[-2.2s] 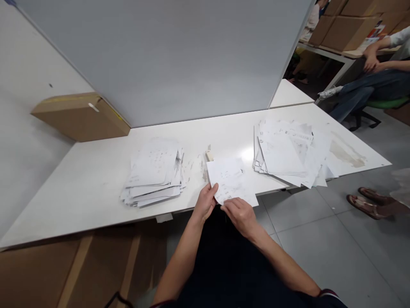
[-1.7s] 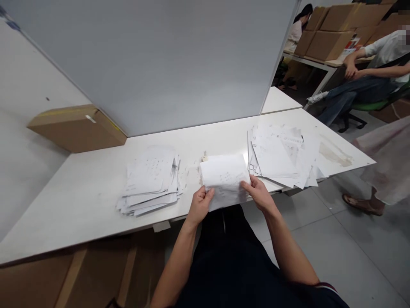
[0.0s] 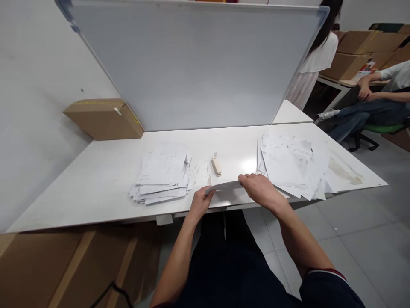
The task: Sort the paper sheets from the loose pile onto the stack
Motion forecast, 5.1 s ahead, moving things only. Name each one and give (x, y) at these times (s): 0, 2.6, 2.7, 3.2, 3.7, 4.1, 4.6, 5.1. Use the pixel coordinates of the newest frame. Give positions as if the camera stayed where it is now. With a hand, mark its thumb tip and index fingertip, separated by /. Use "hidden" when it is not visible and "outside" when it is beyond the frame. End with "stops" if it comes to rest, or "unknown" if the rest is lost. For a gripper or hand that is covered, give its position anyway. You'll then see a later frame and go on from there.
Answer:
white sheets with faint handwriting: (225, 186) (164, 169) stops
printed sheets with black edge smudges: (283, 165) (283, 165) (283, 165) (282, 163) (270, 160) (255, 157) (228, 180) (263, 166)
left hand: (216, 191)/(217, 187) (215, 178)/(218, 169) (213, 179)/(219, 169) (211, 179)/(219, 168) (212, 179)/(218, 168) (213, 177)/(216, 167) (211, 175)/(211, 176) (212, 174)/(211, 173)
right hand: (247, 182)/(244, 187) (194, 166)/(195, 165) (217, 163)/(216, 162) (267, 170)/(273, 169) (271, 165)/(272, 168) (271, 165)/(267, 168) (246, 180)/(253, 188) (278, 169)/(275, 171)

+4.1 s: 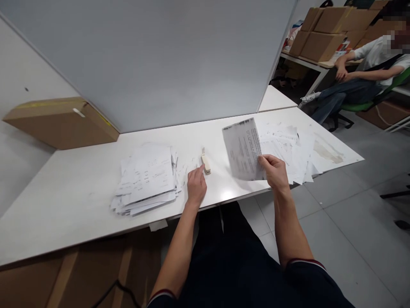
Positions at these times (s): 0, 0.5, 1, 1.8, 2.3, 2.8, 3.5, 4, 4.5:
printed sheets with black edge smudges: (243, 150) (218, 177) (253, 158) (216, 175) (212, 166) (212, 169) (219, 170) (237, 192) (234, 190)
left hand: (203, 175)/(204, 165) (200, 174)/(200, 175) (201, 173)/(200, 172) (202, 174)/(202, 172) (197, 171)/(197, 165) (196, 170)/(196, 169) (203, 178)/(203, 183) (195, 171)/(198, 169) (200, 176)/(206, 165)
right hand: (261, 157)/(257, 160) (236, 176)/(245, 182) (268, 161)/(265, 163) (231, 169)/(231, 164) (230, 167)/(228, 164) (234, 163)/(232, 163) (234, 169)/(236, 171) (246, 180)/(246, 182) (243, 181)/(245, 184)

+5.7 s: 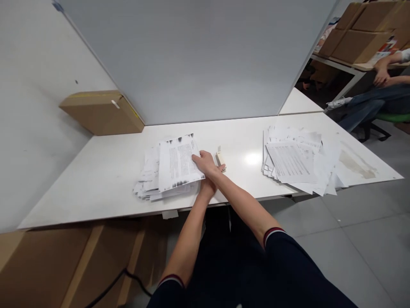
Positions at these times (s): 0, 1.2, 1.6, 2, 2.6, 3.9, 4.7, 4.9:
sheets with printed table: (290, 161) (282, 153) (270, 144) (237, 167) (241, 174) (230, 161) (229, 175) (228, 172)
right hand: (195, 156)/(196, 161) (282, 158)/(279, 161) (282, 156)/(283, 160) (260, 169)/(263, 175) (269, 167)/(267, 172) (244, 170)/(240, 165) (257, 174)/(249, 177) (251, 173)/(248, 177)

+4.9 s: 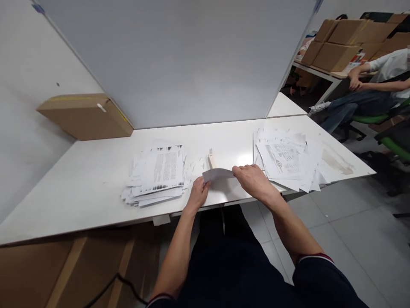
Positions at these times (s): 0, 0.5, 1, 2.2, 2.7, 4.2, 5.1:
sheets with printed table: (219, 174) (238, 194) (238, 189) (165, 167) stops
printed sheets with blank back: (283, 159) (283, 159) (283, 159) (283, 159) (279, 157) (222, 174) (222, 179)
left hand: (210, 182)/(213, 178) (203, 174)/(204, 169) (207, 177)/(213, 166) (214, 176)/(214, 168) (207, 178)/(213, 166) (194, 169)/(207, 168) (206, 171)/(208, 168)
right hand: (241, 174)/(238, 178) (248, 187)/(245, 189) (246, 185)/(245, 187) (182, 161)/(184, 166) (258, 158)/(256, 158) (243, 173)/(244, 176) (237, 173)/(237, 177)

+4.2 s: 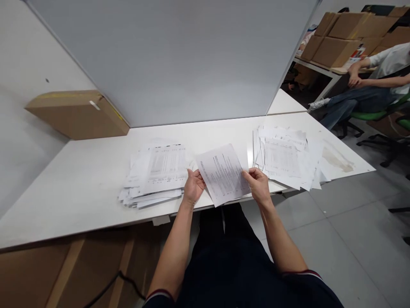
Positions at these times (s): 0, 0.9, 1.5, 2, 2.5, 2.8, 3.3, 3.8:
printed sheets with blank back: (222, 175) (222, 179) (221, 169) (221, 161) (226, 171) (224, 176) (226, 173) (238, 187)
left hand: (193, 169)/(207, 168) (205, 171)/(208, 167) (206, 171)/(207, 166) (207, 171)/(208, 176) (210, 179)/(204, 165) (213, 179)/(216, 174) (205, 174)/(207, 166) (197, 168)/(199, 162)
right hand: (243, 173)/(244, 175) (237, 172)/(238, 177) (238, 168)/(235, 166) (233, 168)/(229, 165) (254, 170)/(250, 176) (255, 177)/(248, 181) (245, 174)/(248, 178) (251, 179)/(251, 184)

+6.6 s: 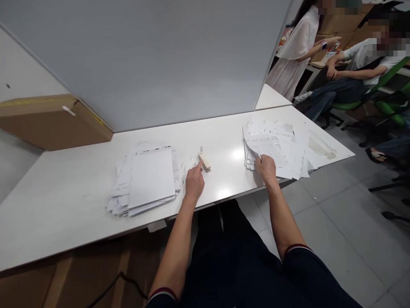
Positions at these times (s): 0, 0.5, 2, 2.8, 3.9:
white sheets with bold lettering: (259, 146) (258, 144) (215, 171) (213, 167) (210, 173)
left hand: (199, 172)/(202, 161) (201, 171)/(202, 162) (190, 174)/(188, 169) (194, 173)/(183, 161) (194, 169)/(193, 171)
right hand: (258, 158)/(258, 158) (268, 153)/(265, 159) (232, 171)/(233, 171) (228, 169)/(225, 162) (226, 164)/(232, 171)

